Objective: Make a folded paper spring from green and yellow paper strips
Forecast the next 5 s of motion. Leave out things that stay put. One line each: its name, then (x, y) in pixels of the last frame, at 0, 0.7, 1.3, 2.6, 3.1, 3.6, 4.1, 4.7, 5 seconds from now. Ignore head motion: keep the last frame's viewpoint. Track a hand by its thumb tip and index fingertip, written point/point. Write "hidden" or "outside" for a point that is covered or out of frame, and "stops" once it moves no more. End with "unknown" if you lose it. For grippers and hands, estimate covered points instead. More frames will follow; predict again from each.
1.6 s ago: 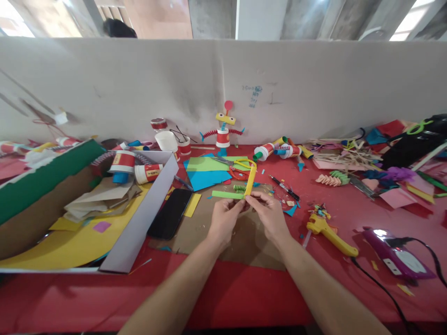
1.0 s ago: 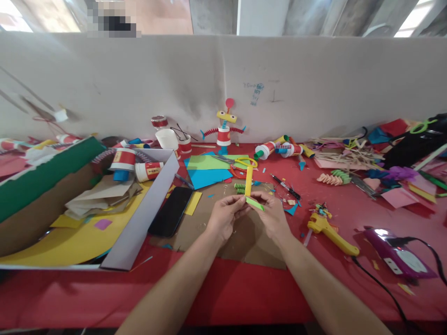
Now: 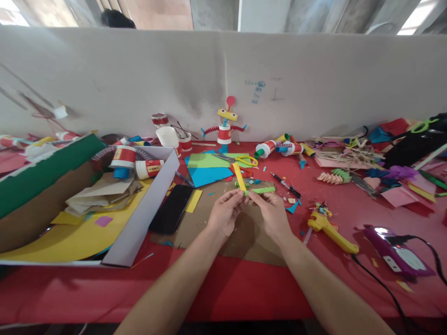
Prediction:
right hand: (251, 191)/(247, 194) (248, 196)/(245, 189) (248, 196)/(245, 192) (244, 199)/(241, 193) (248, 196)/(244, 192) (249, 194)/(246, 195) (249, 195)/(247, 194) (248, 197)/(246, 196) (247, 199)/(244, 193)

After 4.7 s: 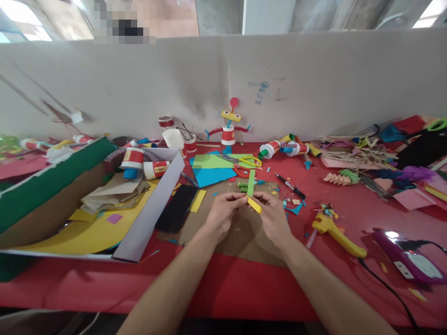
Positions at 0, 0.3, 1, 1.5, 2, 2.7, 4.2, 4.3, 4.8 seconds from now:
green and yellow folded paper strips: (251, 197) (250, 195) (249, 192) (239, 191) (241, 192) (243, 194) (250, 192) stops
left hand: (250, 198)/(247, 196) (249, 195)/(247, 195) (250, 196)/(252, 193) (243, 191)/(241, 194) (244, 194)/(243, 193) (245, 199)/(246, 189) (250, 195)/(250, 189) stops

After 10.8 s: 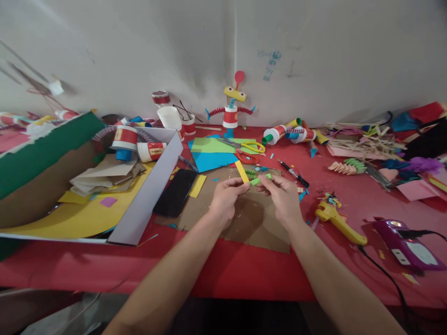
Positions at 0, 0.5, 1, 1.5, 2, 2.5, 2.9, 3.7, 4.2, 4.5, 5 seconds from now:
left hand: (253, 184)/(251, 180) (252, 183)/(249, 182) (249, 179)/(247, 178) (249, 178)/(249, 179) (251, 181)/(250, 181) (251, 182)/(248, 180) (252, 183)/(247, 180) (248, 179)/(245, 175) (248, 179)/(242, 174) (249, 184)/(246, 178) (250, 184)/(253, 184)
right hand: (262, 175)/(257, 180) (270, 171)/(265, 179) (253, 181)/(250, 178) (255, 180)/(252, 177) (255, 181)/(252, 179) (255, 181)/(255, 180) (252, 186)/(252, 179) (256, 181)/(251, 178) (250, 183)/(250, 175) stops

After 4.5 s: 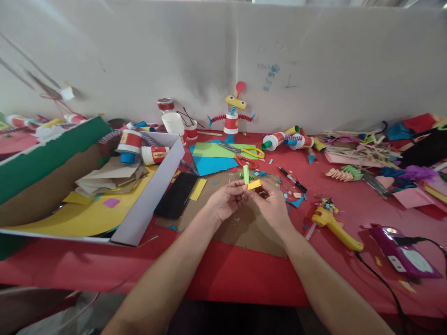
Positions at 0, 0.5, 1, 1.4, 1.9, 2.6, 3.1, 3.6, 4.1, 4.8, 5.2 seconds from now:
right hand: (248, 190)/(248, 187) (251, 190)/(250, 187) (249, 192)/(249, 189) (249, 194)/(249, 190) (252, 188)/(249, 190) (255, 184)/(249, 184) (257, 184)/(250, 182) (255, 185)/(249, 183) (251, 186)/(250, 176) (256, 184)/(252, 181) (256, 186)/(254, 186)

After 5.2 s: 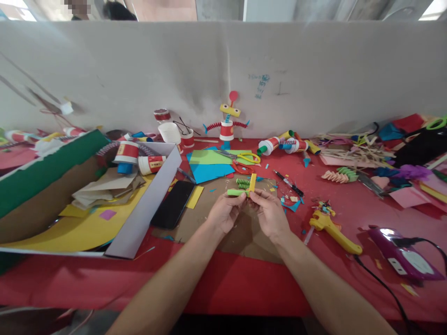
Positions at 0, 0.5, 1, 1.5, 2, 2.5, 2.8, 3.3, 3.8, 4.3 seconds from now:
right hand: (251, 192)/(250, 193) (250, 194)/(248, 188) (248, 198)/(245, 193) (243, 199)/(241, 196) (251, 193)/(251, 192) (249, 196)/(250, 197) (248, 194)/(249, 195) stops

